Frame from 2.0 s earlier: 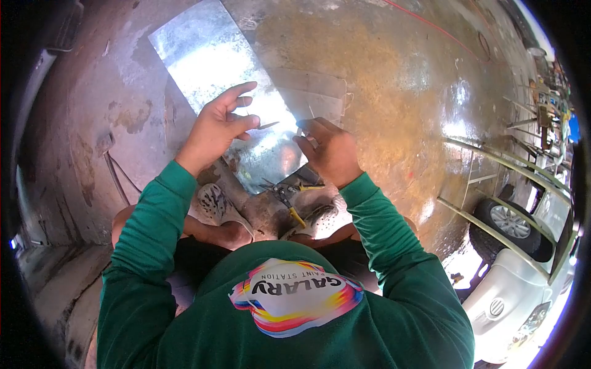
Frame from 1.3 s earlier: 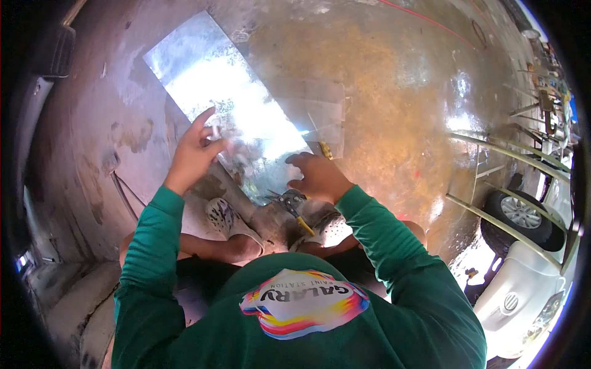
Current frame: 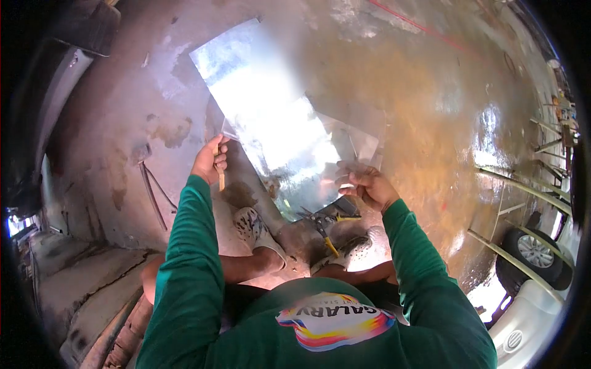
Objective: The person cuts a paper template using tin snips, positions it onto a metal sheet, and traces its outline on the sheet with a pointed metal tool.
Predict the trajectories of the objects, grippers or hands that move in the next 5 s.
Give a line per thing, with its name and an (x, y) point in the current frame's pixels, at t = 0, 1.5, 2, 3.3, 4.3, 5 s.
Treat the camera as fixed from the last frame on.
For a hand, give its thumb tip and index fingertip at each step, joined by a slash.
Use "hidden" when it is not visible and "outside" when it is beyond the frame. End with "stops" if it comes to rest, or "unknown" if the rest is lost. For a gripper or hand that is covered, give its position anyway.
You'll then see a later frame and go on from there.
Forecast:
galvanized metal sheet: (268, 120) (268, 120) (268, 120) (268, 120) (251, 137) (251, 141)
paper template strip: (221, 173) hidden hidden hidden (208, 166) (280, 139)
clear plastic sheet: (286, 157) (232, 138) (256, 168) (369, 113) stops
yellow-handled screwdriver: (362, 169) (362, 169) (362, 169) (359, 162) (342, 141) (354, 170)
left hand: (220, 137)/(224, 139) (215, 81)/(216, 84) (211, 75)/(212, 78) (280, 139)/(279, 123) (211, 150)/(207, 155) (286, 117)/(279, 106)
right hand: (351, 173)/(341, 166) (381, 324)/(360, 306) (340, 244)/(319, 255) (357, 180)/(367, 171) (346, 161)/(354, 159) (360, 187)/(366, 180)

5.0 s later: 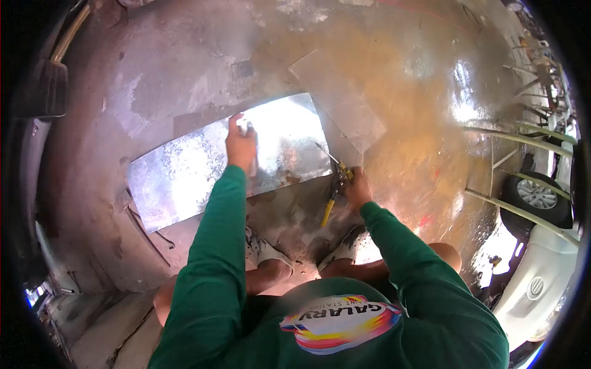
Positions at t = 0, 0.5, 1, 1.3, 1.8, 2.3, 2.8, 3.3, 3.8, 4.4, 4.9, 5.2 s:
paper template strip: (253, 152) (271, 126) (274, 141) (276, 149) (281, 151) (283, 149) (282, 150) (286, 149) (287, 149) (286, 150) (287, 149) (294, 146)
yellow-handled screwdriver: (336, 162) (295, 151) (314, 140) (313, 165) (311, 163) (311, 163) (310, 163) (308, 162) (308, 162) (313, 163) (301, 206) (307, 224)
left hand: (253, 128)/(242, 118) (267, 118)/(270, 111) (268, 131)/(271, 126) (273, 148)/(275, 141) (283, 132)/(284, 120) (282, 143)/(279, 120) (282, 144)/(278, 121) (286, 146)/(283, 121) (281, 159)/(283, 122) (288, 168)/(283, 122) (288, 170)/(283, 121) (289, 170)/(295, 140)
right hand: (346, 178)/(351, 169) (302, 157)/(301, 144) (314, 151)/(318, 132) (315, 177)/(322, 153) (316, 175)/(321, 149) (316, 173)/(321, 148) (317, 175)/(322, 149) (317, 176)/(322, 148) (317, 176)/(321, 150) (321, 182)/(325, 162) (318, 221)/(314, 206) (320, 216)/(325, 197)

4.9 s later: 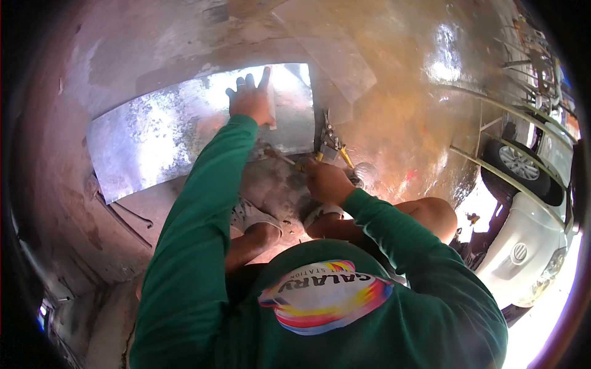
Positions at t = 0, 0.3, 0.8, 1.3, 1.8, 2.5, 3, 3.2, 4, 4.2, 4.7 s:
paper template strip: (272, 98) (280, 95) (280, 100) (283, 118) (282, 142) (287, 145) (280, 64) (274, 87) (276, 101) stops
yellow-handled screwdriver: (290, 161) (297, 181) (297, 181) (297, 181) (297, 181) (297, 181) (297, 181) (297, 181) (292, 182) (288, 180) (295, 142)
yellow-handled tin snips: (330, 140) (330, 140) (336, 141) (341, 161) (317, 149) (320, 146) (345, 144) (342, 147) stops
left hand: (272, 121)/(266, 67) (273, 121)/(281, 88) (270, 123)/(276, 120) (273, 127)/(276, 122) (284, 111)/(286, 113) (291, 112)/(292, 115) (279, 96)/(281, 89) (276, 120)/(277, 114) (268, 123)/(268, 97) (270, 115)/(276, 82) (272, 110)/(276, 82)
right hand: (310, 177)/(304, 161) (310, 171)/(315, 151) (322, 158)/(350, 141) (348, 174)/(344, 168) (324, 189)/(329, 159) (328, 179)/(333, 154) (343, 166)/(360, 145) (338, 173)/(358, 147) (306, 186)/(303, 175) (298, 187)/(293, 177) (300, 155)/(293, 132)

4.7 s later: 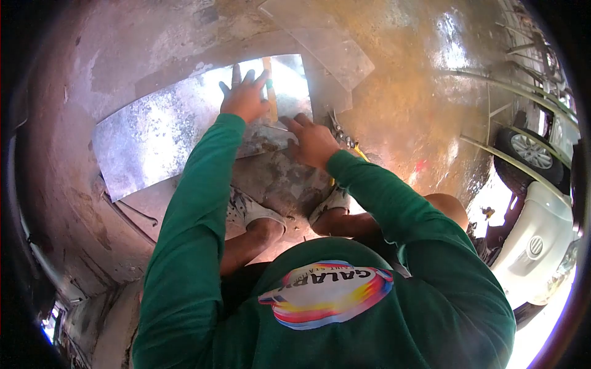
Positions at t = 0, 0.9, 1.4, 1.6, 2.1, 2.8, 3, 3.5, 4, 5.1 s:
yellow-handled screwdriver: (287, 131) (275, 126) (277, 122) (284, 127) (286, 122) (283, 123) (282, 121) (283, 119) (283, 120) (290, 122)
left hand: (266, 101)/(267, 74) (266, 94)/(267, 57) stops
right hand: (294, 145)/(286, 122) (290, 144)/(278, 114) (290, 143)/(279, 114) (302, 149)/(289, 122) (303, 149)/(291, 124) (300, 149)/(288, 123) (300, 148)/(287, 123) (303, 149)/(288, 125) (302, 148)/(288, 125) (312, 147)/(298, 131)

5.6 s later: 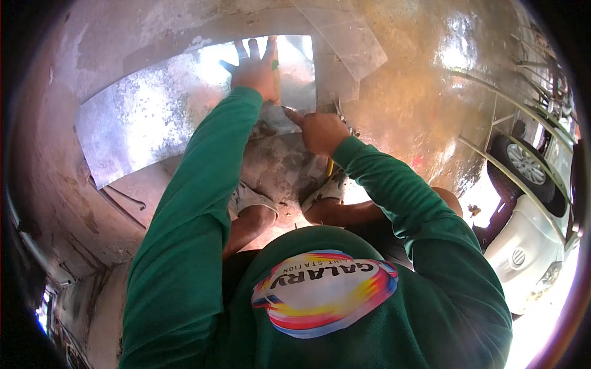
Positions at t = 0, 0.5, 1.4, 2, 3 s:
galvanized metal sheet: (196, 103) (196, 103) (196, 103) (199, 102) (238, 97)
paper template strip: (276, 71) (277, 70) (251, 74) (234, 77) (249, 79)
yellow-handled screwdriver: (291, 112) (290, 110) (308, 142) (325, 98) (375, 100)
right hand: (311, 132)/(291, 110) (306, 126)/(288, 107) (318, 157)/(312, 134) (312, 101)/(319, 105) (363, 97)/(365, 102)

